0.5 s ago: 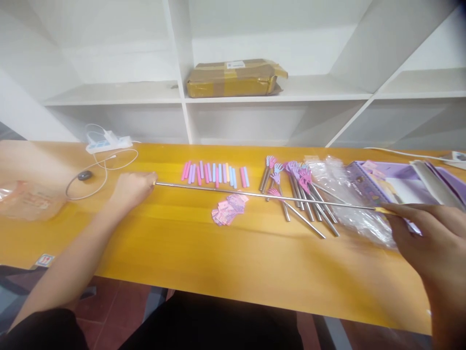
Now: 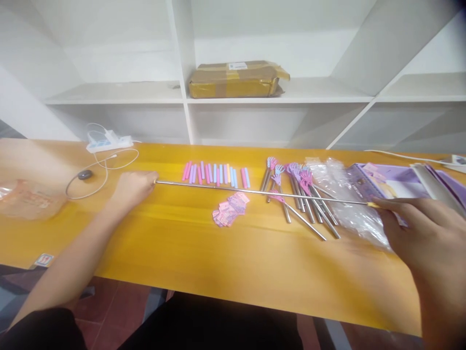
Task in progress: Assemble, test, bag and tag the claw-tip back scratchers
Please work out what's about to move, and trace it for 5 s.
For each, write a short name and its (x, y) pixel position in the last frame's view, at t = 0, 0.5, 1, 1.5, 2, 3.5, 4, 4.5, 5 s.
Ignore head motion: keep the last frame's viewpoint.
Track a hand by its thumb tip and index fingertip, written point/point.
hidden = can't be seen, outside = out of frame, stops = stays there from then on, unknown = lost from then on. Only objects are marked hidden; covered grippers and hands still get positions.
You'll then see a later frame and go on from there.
yellow telescopic claw back scratcher: (261, 193) (235, 186) (232, 191) (232, 191) (232, 191) (246, 209) (246, 205) (250, 196) (237, 187)
left hand: (149, 180)/(150, 186) (197, 186)/(200, 189) (220, 192)/(219, 195) (220, 191)/(218, 193) (213, 189)/(216, 193) (150, 191)/(143, 203) (155, 190)/(150, 199) (157, 186)/(155, 194) (216, 190)/(217, 193)
right hand: (378, 203)/(378, 202) (267, 189)/(260, 193) (256, 191)/(253, 195) (253, 192)/(253, 197) (253, 192)/(253, 198) (352, 215)/(358, 223) (344, 210)/(348, 216) (342, 199)/(346, 203) (256, 184)/(254, 190)

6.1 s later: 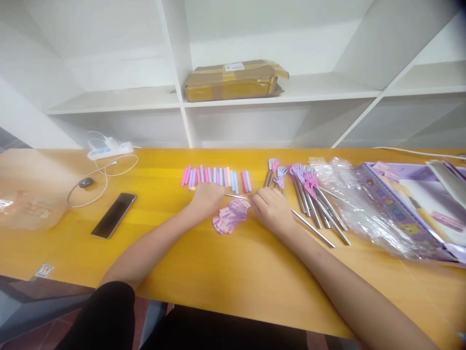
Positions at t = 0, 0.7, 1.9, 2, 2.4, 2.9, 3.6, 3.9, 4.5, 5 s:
yellow telescopic claw back scratcher: (230, 195) (233, 192) (263, 205) (260, 206) (264, 207) (233, 193) (227, 198) (228, 202) (226, 188) (233, 190)
clear plastic sleeve bag: hidden hidden hidden hidden hidden hidden (344, 187) (362, 205) (391, 163) (244, 186)
left hand: (221, 197)/(220, 200) (216, 192)/(218, 194) (140, 185)/(145, 189) unknown
right hand: (252, 197)/(252, 203) (256, 193)/(259, 199) (402, 227)/(406, 229) (404, 229)/(406, 229) (402, 230)/(404, 232) (277, 193)/(281, 200) (333, 179)/(340, 183) (346, 192)/(357, 196) (405, 152)/(395, 158) (244, 170)/(244, 174)

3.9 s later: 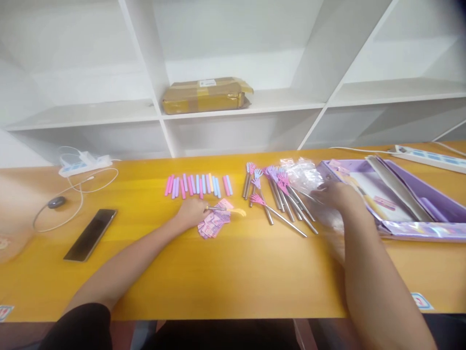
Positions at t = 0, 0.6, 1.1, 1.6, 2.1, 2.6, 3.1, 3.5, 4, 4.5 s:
yellow telescopic claw back scratcher: (213, 208) (209, 195) (213, 196) (223, 200) (219, 228) (220, 232) (224, 228) (225, 227) (223, 229) (221, 231)
clear plastic sleeve bag: (325, 199) (337, 162) (222, 191) (221, 195) (150, 193) (165, 211) (165, 214) (170, 210) (174, 217) (172, 219)
left hand: (209, 209)/(204, 213) (210, 205)/(207, 205) (229, 217)/(230, 212) (232, 218)/(226, 222) (174, 208)/(173, 207) (178, 215)/(178, 210) (173, 212)/(175, 210) (178, 215)/(180, 215) (186, 222)/(186, 222) (189, 226)/(191, 222)
right hand: (312, 189)/(321, 191) (344, 153)/(339, 158) (219, 177)/(221, 180) (217, 199)/(218, 204) (220, 230)/(227, 241) (223, 235)/(220, 234) (227, 231)/(220, 231) (227, 230)/(221, 230) (226, 233)/(220, 232) (223, 235)/(216, 235)

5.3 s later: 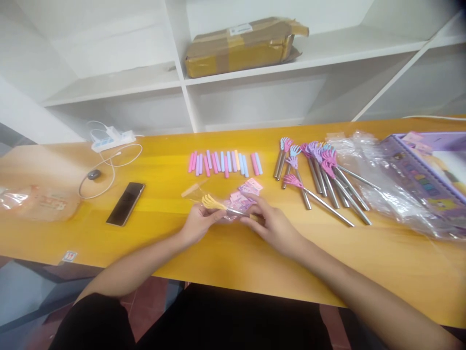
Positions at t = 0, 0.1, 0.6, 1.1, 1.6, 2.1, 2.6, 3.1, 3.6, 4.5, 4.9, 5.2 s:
yellow telescopic claw back scratcher: (239, 213) (232, 205) (212, 201) (206, 196) (206, 196) (208, 194) (207, 194) (211, 193) (217, 198) stops
clear plastic sleeve bag: (206, 199) (204, 197) (195, 193) (192, 187) (197, 188) (203, 189) (202, 186) (206, 186) (215, 194) (209, 190) stops
left hand: (225, 211)/(229, 209) (218, 202)/(221, 202) (226, 211)/(228, 209) (225, 207)/(224, 204) (229, 216)/(232, 216) (236, 226)/(238, 227) (233, 222)/(236, 221) (233, 220)/(235, 219) (234, 224)/(237, 223) (242, 241)/(239, 228) (239, 231)/(237, 235) (239, 233)/(237, 231)
right hand: (243, 218)/(241, 196) (246, 214)/(244, 199) (243, 217)/(242, 223) (247, 221)/(247, 221) (247, 224)/(241, 222) (245, 227)/(242, 222) (243, 230)/(235, 224) (245, 238)/(240, 235) (244, 238)/(241, 236) (238, 227)/(245, 232) (239, 224)/(248, 231) (239, 226)/(247, 223)

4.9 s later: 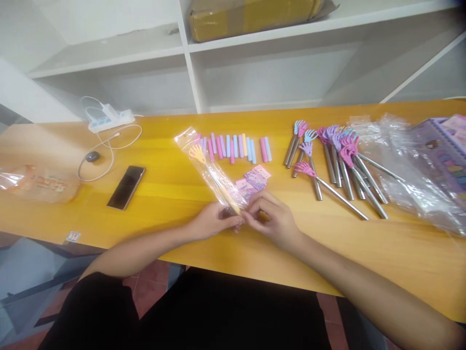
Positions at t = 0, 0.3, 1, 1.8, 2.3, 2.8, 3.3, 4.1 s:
yellow telescopic claw back scratcher: (216, 182) (217, 184) (219, 185) (216, 199) (225, 225) (242, 254) stops
clear plastic sleeve bag: (213, 177) (212, 177) (214, 177) (212, 193) (225, 225) (242, 251) stops
small pink paper tag: hidden hidden hidden hidden (262, 173) (261, 174) (266, 178) (241, 206)
left hand: (243, 220)/(240, 223) (244, 221)/(241, 219) (243, 225)/(248, 213) (201, 171)/(209, 170) (211, 172)/(202, 155) (231, 199)/(227, 192) (237, 203)/(241, 187) (235, 201)/(241, 186)
right hand: (244, 213)/(253, 219) (243, 214)/(252, 212) (244, 215)/(245, 231) (242, 228)/(249, 239) (256, 197)/(257, 203) (260, 177)/(265, 171) (263, 182)/(267, 178) (251, 207)/(240, 202)

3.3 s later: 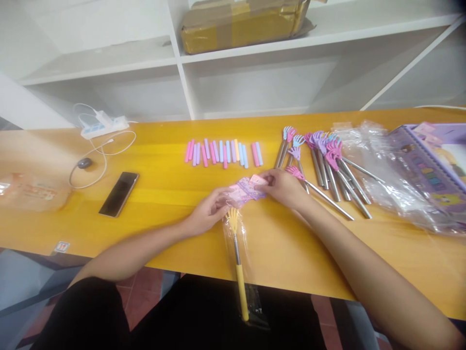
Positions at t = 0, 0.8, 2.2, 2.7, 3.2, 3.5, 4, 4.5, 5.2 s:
small pink paper tag: (258, 182) (234, 210) (244, 186) (246, 182) (245, 186) (245, 186) (242, 187) (236, 194) (236, 197)
left hand: (230, 208)/(234, 192) (228, 205)/(234, 191) (231, 215)/(235, 186) (233, 216)/(245, 193) (229, 213)/(236, 185) (224, 210)/(233, 184) (221, 208)/(233, 184) (223, 212)/(237, 185) (225, 215)/(238, 185)
right hand: (256, 186)/(260, 182) (244, 211)/(233, 206) (245, 187)/(248, 189) (255, 180)/(249, 185) (256, 187)/(251, 191) (251, 188)/(248, 191) (251, 189)/(247, 184) (249, 195)/(241, 191) (248, 194)/(245, 180)

